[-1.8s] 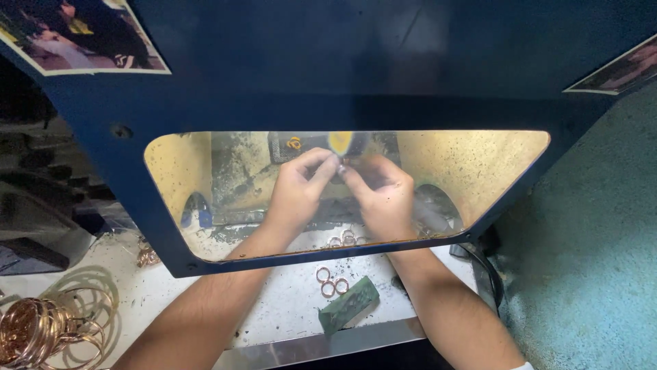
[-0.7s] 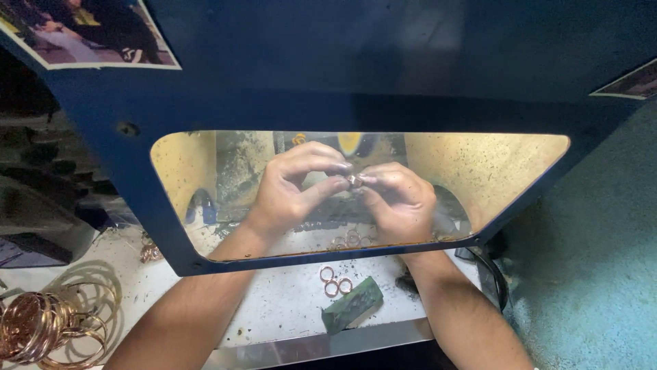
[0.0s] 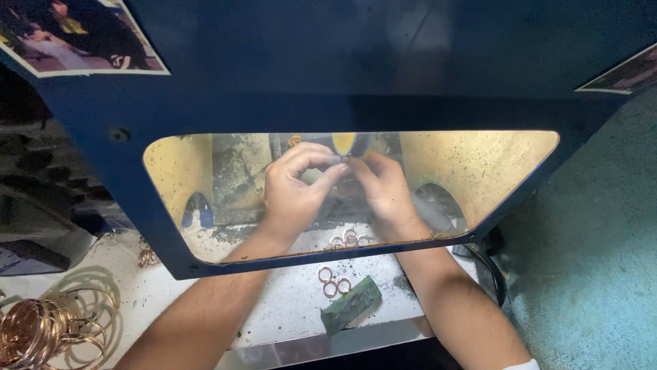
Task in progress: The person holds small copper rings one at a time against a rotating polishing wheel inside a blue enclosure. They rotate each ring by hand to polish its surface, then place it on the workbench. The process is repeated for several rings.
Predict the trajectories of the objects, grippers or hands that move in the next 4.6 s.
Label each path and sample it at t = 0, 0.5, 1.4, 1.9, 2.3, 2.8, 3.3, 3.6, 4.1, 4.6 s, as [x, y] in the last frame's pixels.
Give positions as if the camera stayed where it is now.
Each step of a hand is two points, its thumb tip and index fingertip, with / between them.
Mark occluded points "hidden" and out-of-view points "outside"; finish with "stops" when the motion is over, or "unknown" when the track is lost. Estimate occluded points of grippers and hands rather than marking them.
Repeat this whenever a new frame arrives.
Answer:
small copper ring: [345, 160] [348, 161] [363, 183] [361, 183] [356, 178] [329, 161] [320, 153] [317, 155] [323, 158] [343, 175]
green polishing compound block: [351, 305] [351, 305] [351, 305] [351, 305] [351, 305] [346, 308] [368, 190] [351, 165] [334, 188] hidden
left hand: [346, 165]/[341, 160] [348, 165]/[345, 162] [364, 196]/[359, 193] [361, 193]/[358, 190] [351, 184]/[353, 176] [324, 166]/[325, 161] [320, 159]/[315, 151] [320, 160]/[315, 152] [321, 165]/[315, 155] [340, 179]/[340, 170]
right hand: [338, 160]/[336, 168] [343, 155]/[337, 164] [362, 176]/[360, 175] [361, 177]/[364, 178] [359, 177]/[358, 167] [354, 350]/[343, 298] [350, 193]/[364, 167] [331, 166]/[353, 155] [322, 202]/[327, 180] [343, 172]/[344, 165]

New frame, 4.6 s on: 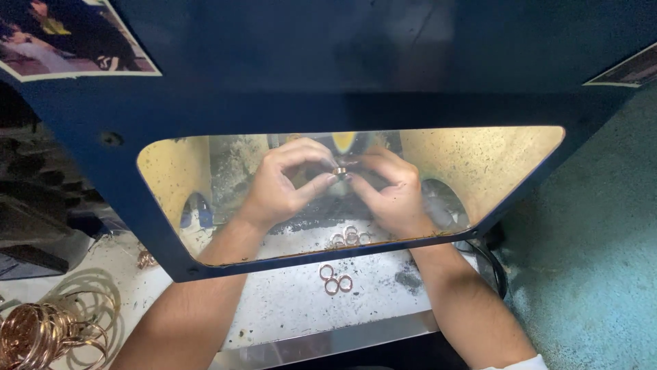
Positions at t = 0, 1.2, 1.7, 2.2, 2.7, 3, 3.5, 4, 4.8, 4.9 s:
small copper ring: [341, 172] [343, 159] [347, 179] [343, 157] [347, 177] [350, 176] [352, 176] [339, 155] [342, 156] [338, 153]
left hand: [338, 176]/[337, 167] [343, 152]/[348, 152] [344, 176]/[347, 166] [342, 154]/[346, 150] [342, 173]/[345, 161] [343, 178]/[345, 164] [347, 183]/[346, 171] [338, 157]/[335, 150] [344, 157]/[348, 156] [339, 156]/[343, 154]
right hand: [340, 169]/[341, 162] [350, 156]/[353, 158] [343, 183]/[349, 180] [343, 158]/[346, 158] [347, 177]/[349, 175] [354, 172]/[355, 168] [353, 169]/[353, 166] [340, 152]/[339, 156] [348, 156]/[343, 158] [346, 155]/[340, 159]

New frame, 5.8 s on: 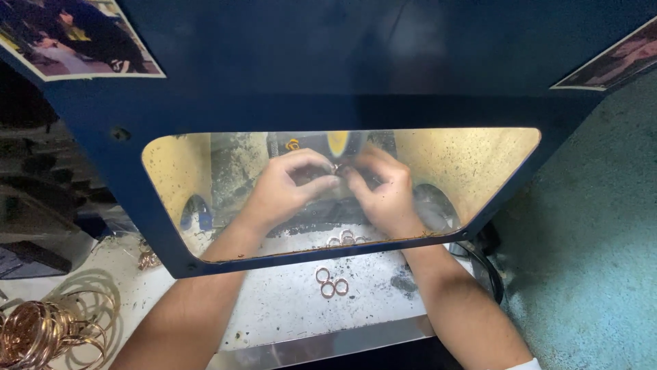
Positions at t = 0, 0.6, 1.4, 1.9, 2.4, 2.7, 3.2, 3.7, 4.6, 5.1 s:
small copper ring: [338, 170] [335, 164] [336, 159] [340, 160] [341, 164] [335, 155] [342, 160] [342, 166] [338, 158] [336, 170]
left hand: [339, 177]/[337, 165] [337, 172]/[336, 160] [338, 169]/[334, 161] [341, 162]/[340, 157] [340, 173]/[337, 164] [337, 161]/[337, 157] [341, 161]/[340, 158] [340, 175]/[336, 165] [338, 159]/[343, 159] [342, 171]/[341, 176]
right hand: [344, 162]/[342, 164] [339, 164]/[338, 169] [337, 160]/[338, 159] [342, 156]/[338, 153] [343, 165]/[341, 157] [339, 154]/[330, 156] [340, 161]/[336, 159] [346, 170]/[342, 163] [342, 158]/[337, 156] [340, 174]/[342, 171]

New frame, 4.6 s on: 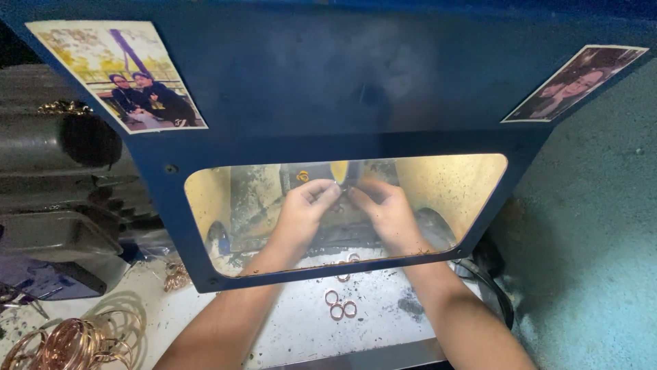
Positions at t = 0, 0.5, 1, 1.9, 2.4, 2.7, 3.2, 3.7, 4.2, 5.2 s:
left hand: [342, 187]/[347, 187] [345, 197]/[345, 202] [346, 204]/[339, 210] [347, 207]/[340, 194] [345, 192]/[348, 189] [340, 189]/[341, 185] [347, 192]/[347, 185] [344, 205]/[340, 193] [344, 193]/[341, 187] [342, 205]/[341, 193]
right hand: [345, 186]/[342, 185] [344, 201]/[347, 198] [340, 200]/[339, 198] [342, 201]/[346, 198] [347, 191]/[349, 185] [341, 184]/[338, 186] [346, 190]/[344, 187] [346, 194]/[348, 187] [341, 184]/[336, 189] [346, 195]/[348, 190]

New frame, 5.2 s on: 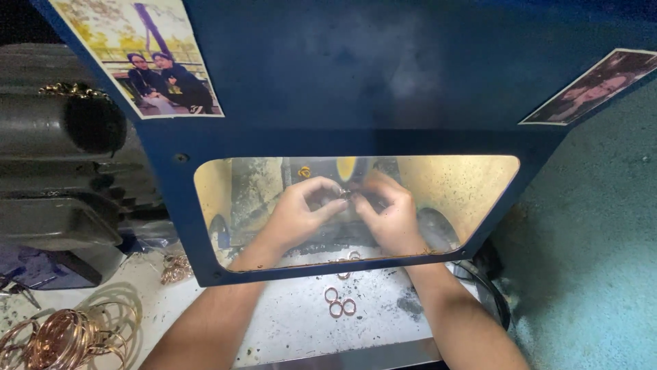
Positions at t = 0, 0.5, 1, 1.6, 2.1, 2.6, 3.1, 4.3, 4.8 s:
small copper ring: [347, 194] [342, 182] [350, 186] [348, 187] [348, 193] [344, 183] [350, 196] [353, 197] [345, 186]
left hand: [346, 203]/[345, 191] [348, 191]/[346, 186] [349, 187]/[350, 186] [351, 193]/[349, 189] [348, 200]/[346, 193] [351, 191]/[348, 188] [357, 200]/[354, 199] [358, 199]/[361, 198] [345, 183]/[351, 187]

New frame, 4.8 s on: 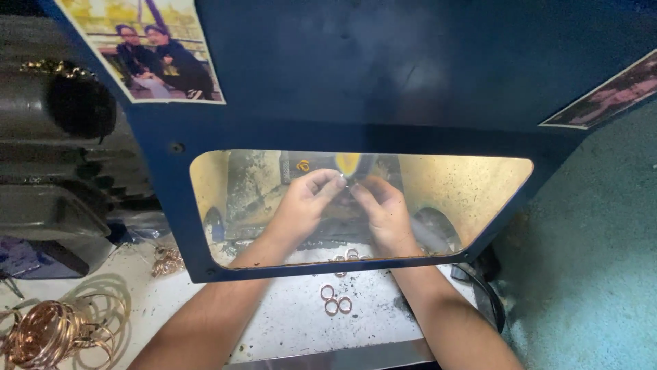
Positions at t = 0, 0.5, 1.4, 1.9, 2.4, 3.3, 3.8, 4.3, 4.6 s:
small copper ring: [346, 181] [355, 201] [355, 208] [354, 204] [353, 201] [352, 183] stops
left hand: [346, 179]/[353, 183] [354, 199]/[354, 198] [352, 209]/[354, 200] [353, 205]/[351, 207] [352, 200]/[351, 204] [348, 191]/[350, 186] [347, 190]/[352, 185] [345, 189]/[349, 184] [351, 191]/[352, 191]
right hand: [345, 182]/[346, 181] [357, 204]/[360, 201] [354, 213]/[360, 205] [354, 209]/[358, 206] [355, 207]/[356, 200] [354, 185]/[354, 184] stops

